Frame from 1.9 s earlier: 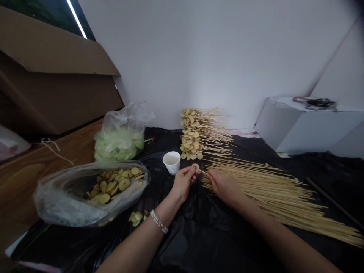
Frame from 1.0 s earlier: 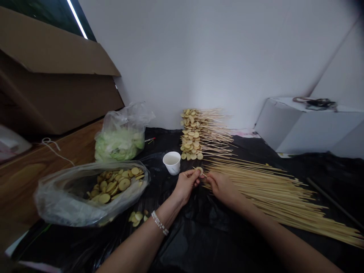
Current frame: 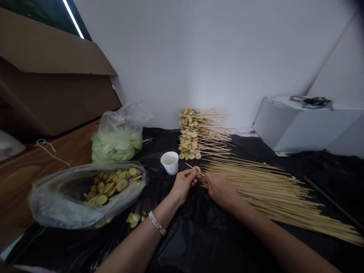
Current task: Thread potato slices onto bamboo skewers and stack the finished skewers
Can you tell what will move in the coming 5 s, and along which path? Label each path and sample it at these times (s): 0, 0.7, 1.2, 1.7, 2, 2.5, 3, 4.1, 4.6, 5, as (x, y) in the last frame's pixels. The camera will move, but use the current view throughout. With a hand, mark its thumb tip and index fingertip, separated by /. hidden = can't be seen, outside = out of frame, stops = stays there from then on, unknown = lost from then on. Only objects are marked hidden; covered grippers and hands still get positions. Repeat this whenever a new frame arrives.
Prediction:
bamboo skewer: (203, 175) (205, 170) (198, 177) (202, 177) (207, 165) (211, 164) (203, 166) (204, 170) stops
round yellow potato slice: (197, 171) (201, 167) (194, 175) (196, 174) (209, 167) (207, 161) (208, 168) (209, 171) stops
round yellow potato slice: hidden (193, 182) (195, 182) (198, 184) (207, 176) (198, 169) (190, 166) stops
left hand: (201, 170)/(202, 174) (188, 163)/(200, 166) (186, 163)/(203, 165) (191, 164)/(205, 167) (198, 167)/(205, 169) (200, 172)/(197, 169) (191, 168)/(193, 166) (190, 166)/(189, 165) (192, 166)/(191, 167) (192, 166)/(191, 167)
right hand: (208, 179)/(206, 183) (207, 173)/(204, 177) (197, 188)/(199, 187) (200, 182)/(200, 181) (207, 171)/(205, 172) (211, 167)/(209, 173) (215, 172)/(215, 180) (217, 174)/(215, 182) (217, 175)/(216, 184) (217, 173)/(218, 181)

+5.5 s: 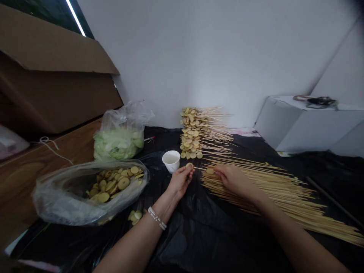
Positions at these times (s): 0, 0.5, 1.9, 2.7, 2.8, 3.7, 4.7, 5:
bamboo skewer: (205, 169) (205, 170) (201, 169) (201, 170) (202, 172) (211, 166) (212, 168) (212, 170)
round yellow potato slice: (190, 166) (190, 166) (188, 165) (190, 166) (193, 168) (200, 161) (201, 166) (201, 168)
small darker potato slice: hidden hidden hidden hidden hidden (189, 177) (190, 168) (191, 166)
right hand: (218, 172)/(218, 179) (217, 172)/(217, 179) (214, 172)/(215, 179) (211, 174)/(213, 181) (211, 175)/(212, 181) (214, 169)/(213, 175) (217, 171)/(218, 177) (217, 172)/(216, 177)

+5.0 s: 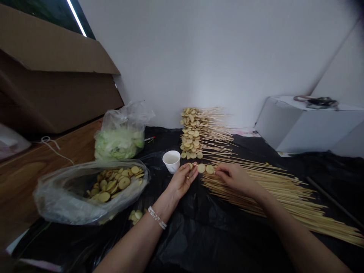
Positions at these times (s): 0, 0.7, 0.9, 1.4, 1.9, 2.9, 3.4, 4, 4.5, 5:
right hand: (218, 172)/(217, 177) (218, 172)/(217, 177) (218, 172)/(216, 178) (217, 173)/(215, 178) (218, 174)/(218, 182) (214, 174)/(217, 183) (213, 176)/(216, 184) stops

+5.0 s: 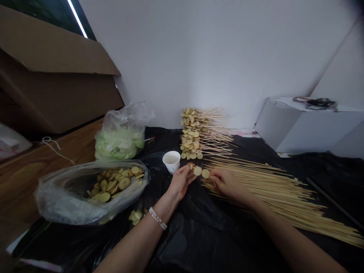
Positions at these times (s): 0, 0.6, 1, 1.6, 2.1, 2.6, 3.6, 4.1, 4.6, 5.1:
round yellow potato slice: (205, 174) (205, 174) (205, 173) (203, 172) (203, 171) (205, 170) (195, 168) (196, 169) (199, 170) (199, 171)
round yellow potato slice: (197, 171) (198, 171) (198, 170) (196, 168) (195, 168) (197, 167) (188, 163) stops
left hand: (191, 165)/(194, 166) (192, 165)/(195, 167) (193, 165)/(195, 167) (194, 166)/(196, 168) (194, 165)/(195, 167) (195, 163)/(198, 171) (197, 167)/(196, 169) (201, 170)/(202, 171) (193, 163)/(193, 166) (195, 166)/(193, 167)
right hand: (212, 177)/(214, 185) (211, 178)/(214, 186) (211, 176)/(212, 182) (208, 176)/(210, 183) (209, 176)/(209, 183) (211, 174)/(208, 179) (204, 178)/(208, 188) stops

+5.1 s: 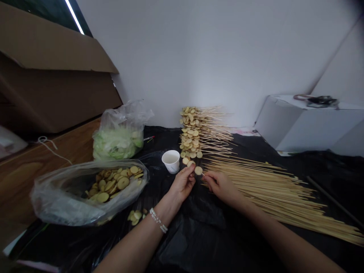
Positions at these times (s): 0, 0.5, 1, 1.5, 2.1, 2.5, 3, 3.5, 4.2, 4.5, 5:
bamboo skewer: (202, 174) (203, 173) (203, 162) (197, 169) (197, 169) (198, 169) (199, 169) (199, 170) (201, 169) (201, 169) (205, 170)
round yellow potato slice: (198, 171) (199, 170) (207, 165) (201, 172) (200, 172) (202, 171) (203, 173) (204, 174) (205, 174) (205, 174) (211, 173)
round yellow potato slice: (187, 161) (187, 161) (194, 156) (188, 162) (191, 165) (192, 164) (194, 165) (196, 166) (198, 167) (198, 167) (203, 169)
left hand: (195, 166)/(193, 166) (195, 166)/(192, 166) (189, 165)/(188, 163) (190, 162)/(190, 164) (193, 163)/(193, 167) (195, 164)/(195, 169) (196, 165)/(196, 169) (198, 165)/(198, 171) (199, 167)/(198, 173) (200, 167)/(200, 171) (191, 162)/(193, 162)
right hand: (204, 177)/(206, 187) (206, 176)/(208, 187) (212, 171)/(215, 179) (206, 178)/(212, 187) (206, 177)/(207, 185) (205, 179)/(204, 184) (202, 178)/(203, 183) (203, 175)/(209, 185) (203, 174)/(205, 182) (203, 173)/(206, 182) (211, 174)/(218, 183)

